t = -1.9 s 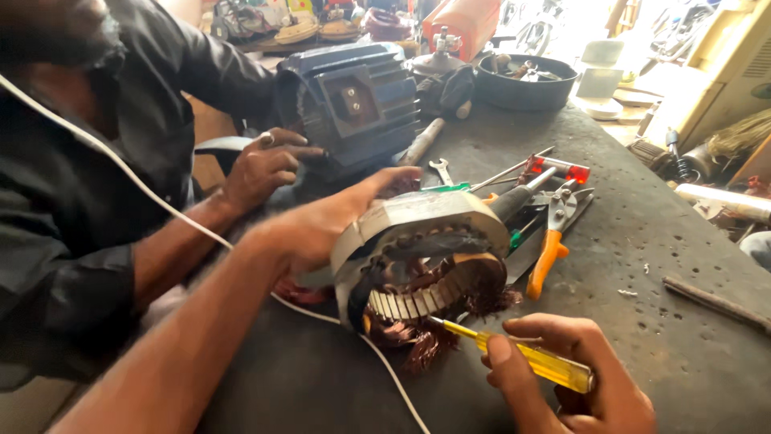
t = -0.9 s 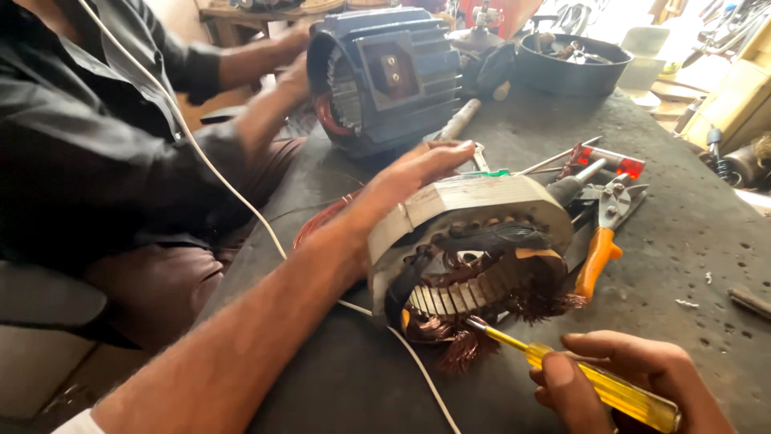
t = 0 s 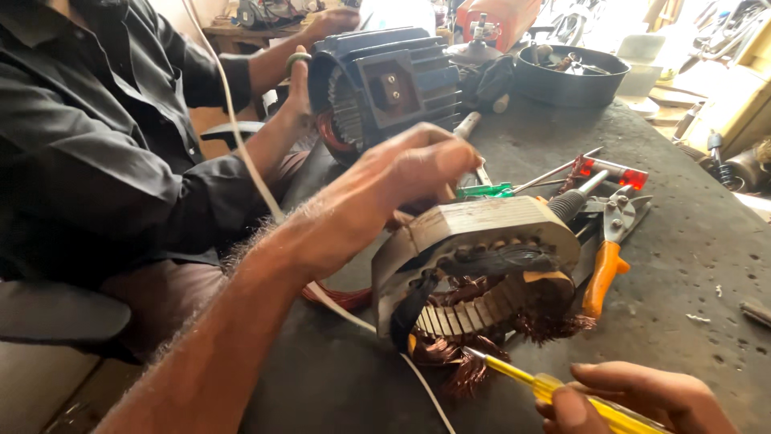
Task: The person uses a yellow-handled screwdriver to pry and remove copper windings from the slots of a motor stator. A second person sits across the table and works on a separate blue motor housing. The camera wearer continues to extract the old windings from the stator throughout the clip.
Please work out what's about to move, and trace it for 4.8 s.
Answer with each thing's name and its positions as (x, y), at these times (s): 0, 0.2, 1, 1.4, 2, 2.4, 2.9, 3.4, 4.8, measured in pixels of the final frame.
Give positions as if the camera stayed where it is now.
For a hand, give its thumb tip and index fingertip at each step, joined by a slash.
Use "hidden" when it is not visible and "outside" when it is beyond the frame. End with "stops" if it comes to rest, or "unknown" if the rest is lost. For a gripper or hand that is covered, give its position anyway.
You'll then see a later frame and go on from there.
yellow-handled screwdriver: (572, 400) (552, 408) (556, 403) (557, 401) (568, 383) (573, 378) (561, 383) (572, 389) (580, 389)
left hand: (445, 153)/(467, 165) (399, 100)/(404, 95) (453, 201)/(479, 234) (464, 201)/(495, 257) (466, 207)/(495, 241) (467, 202)/(488, 279) (469, 207)/(501, 238) (467, 210)/(500, 254) (471, 218)/(510, 248)
right hand: (563, 390)/(599, 382) (546, 402)/(581, 379) (543, 401)/(574, 373) (546, 392)/(580, 368) (559, 380)/(591, 364) (565, 370)/(602, 364) (558, 401)/(560, 392) (558, 382)/(581, 383) (581, 367)/(614, 356)

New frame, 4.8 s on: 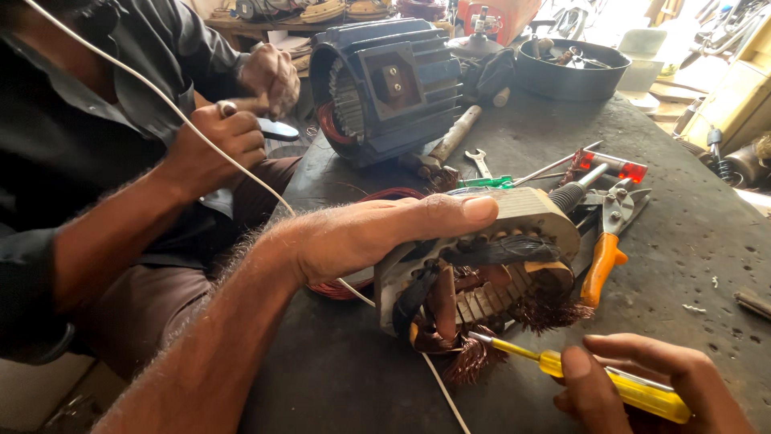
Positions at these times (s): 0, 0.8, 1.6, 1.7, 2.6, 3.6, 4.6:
yellow-handled screwdriver: (578, 374) (571, 373) (565, 365) (566, 365) (587, 377) (735, 419) (546, 349)
left hand: (480, 201)/(514, 234) (480, 195)/(504, 250) (485, 191)/(506, 248) (482, 192)/(501, 247) (477, 195)/(492, 263) (478, 194)/(518, 231) (487, 200)/(511, 239)
right hand: (580, 353)/(612, 343) (568, 353)/(593, 343) (568, 352)/(580, 349) (566, 351)/(577, 346) (586, 358)/(608, 348) (622, 376)/(615, 361) (513, 356)/(525, 317)

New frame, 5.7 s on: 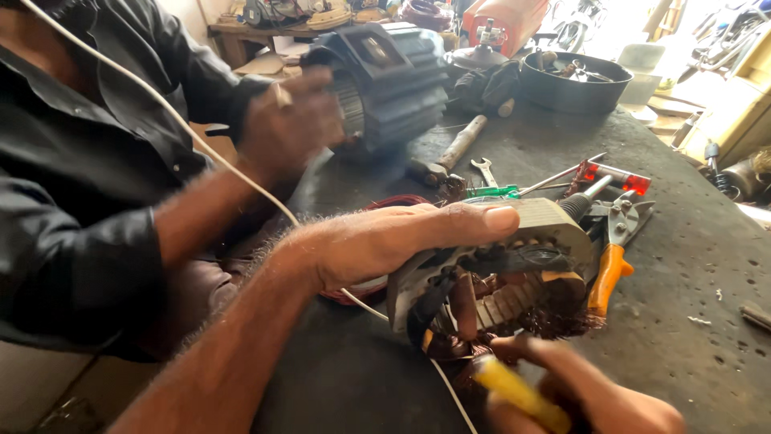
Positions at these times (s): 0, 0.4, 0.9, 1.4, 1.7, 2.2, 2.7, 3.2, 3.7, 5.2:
yellow-handled screwdriver: (516, 391) (498, 362) (523, 344) (551, 343) (554, 347) (486, 370) (509, 372) (554, 378) (640, 384) (579, 383)
grey motor stator with copper windings: (489, 280) (488, 280) (490, 278) (496, 281) (498, 280) (502, 269) (511, 257) (510, 273) (528, 265) (521, 278)
left hand: (493, 214)/(506, 280) (489, 212)/(513, 254) (487, 217)/(507, 256) (490, 220)/(525, 248) (490, 225)/(514, 279) (494, 217)/(499, 270) (514, 210)/(521, 251) (468, 171)/(490, 194) (463, 362)/(440, 328) (519, 325)/(497, 316)
right hand: (505, 391)/(515, 343) (489, 381)/(499, 341) (513, 355)/(534, 326) (526, 333)/(542, 318) (528, 335)/(546, 324) (489, 388)/(498, 361) (490, 371)/(505, 355) (538, 374)/(552, 354) (592, 383)/(575, 375) (529, 386)/(519, 389)

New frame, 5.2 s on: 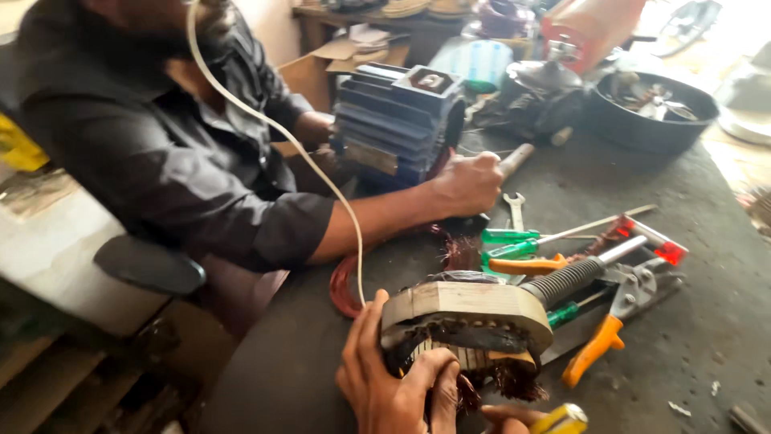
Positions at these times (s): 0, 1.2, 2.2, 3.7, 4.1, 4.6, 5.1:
yellow-handled screwdriver: (554, 421) outside outside outside outside outside outside
left hand: (458, 371)/(446, 360) (427, 389)/(389, 302) (439, 402)/(446, 362) (454, 380)/(450, 365) (452, 389)/(451, 370) (451, 388)/(454, 371) (456, 399)/(453, 381)
right hand: (507, 410)/(499, 410) (477, 428)/(490, 413) (486, 416)/(487, 403) (463, 430)/(482, 405) outside/(485, 419) outside outside

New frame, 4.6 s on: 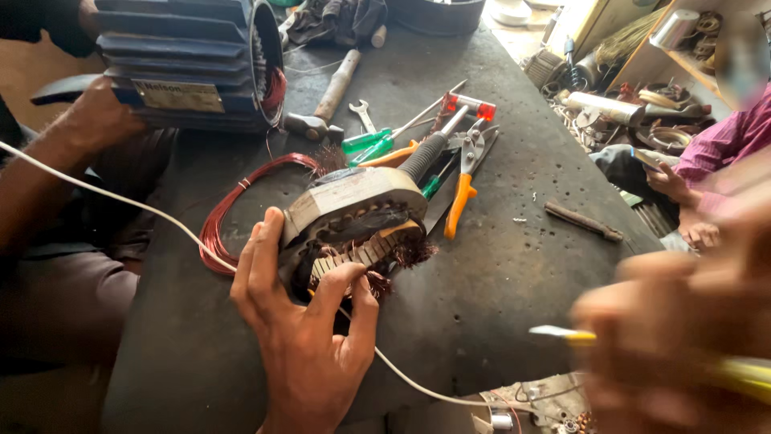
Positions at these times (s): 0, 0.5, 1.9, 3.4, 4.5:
yellow-handled screwdriver: (675, 359) (590, 331) (396, 309) (501, 308) (574, 322)
grey motor stator with copper windings: (353, 231) (362, 240) (362, 233) (380, 199) (386, 212)
left hand: (362, 285)/(358, 269) (370, 293)/(361, 279) (349, 278)/(360, 240) (373, 192)/(339, 154) (386, 221)/(351, 175)
right hand: (537, 281)/(528, 299) (590, 272)/(568, 275) (382, 266)/(383, 239) (451, 264)/(501, 234) (620, 283)/(627, 259)

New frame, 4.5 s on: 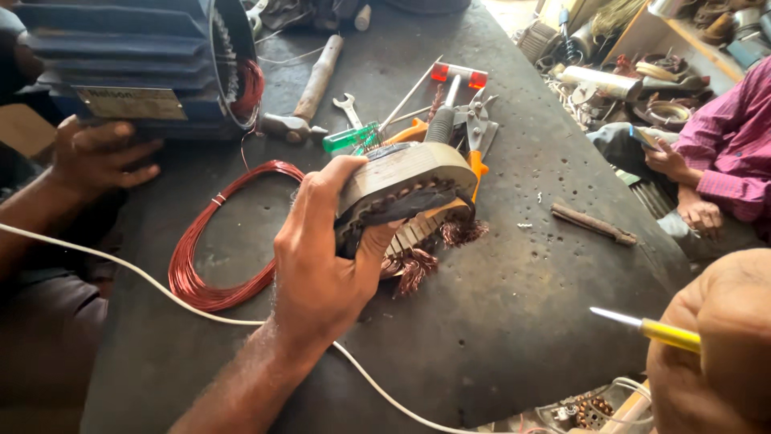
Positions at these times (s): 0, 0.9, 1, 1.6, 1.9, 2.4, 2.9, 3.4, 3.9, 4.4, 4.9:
yellow-handled screwdriver: (669, 334) (525, 317) (509, 298) (415, 271) (415, 259) (394, 283) (406, 291) (426, 301) (448, 290) (425, 298) (416, 284)
grey motor stator with copper windings: (404, 203) (389, 223) (384, 225) (391, 213) (390, 211) (389, 209) (385, 211) (397, 213) (389, 217) (383, 216) (384, 222)
left hand: (403, 214)/(356, 157) (381, 247)/(326, 180) (375, 251)/(314, 171) (296, 184)/(324, 192) (301, 164)/(379, 193) (314, 170)/(370, 175) (305, 176)/(347, 151) (340, 201)/(375, 190) (369, 242)/(378, 202) (364, 243)/(375, 197) (366, 248)/(382, 213)
right hand: (742, 282)/(742, 248) (515, 249)/(490, 235) (459, 249)/(443, 241) (386, 249)/(383, 223) (385, 233)/(394, 221) (362, 247)/(373, 224) (378, 270)/(388, 239) (398, 272)/(408, 257) (418, 252)/(426, 230) (394, 272)/(401, 255) (394, 257)/(396, 235)

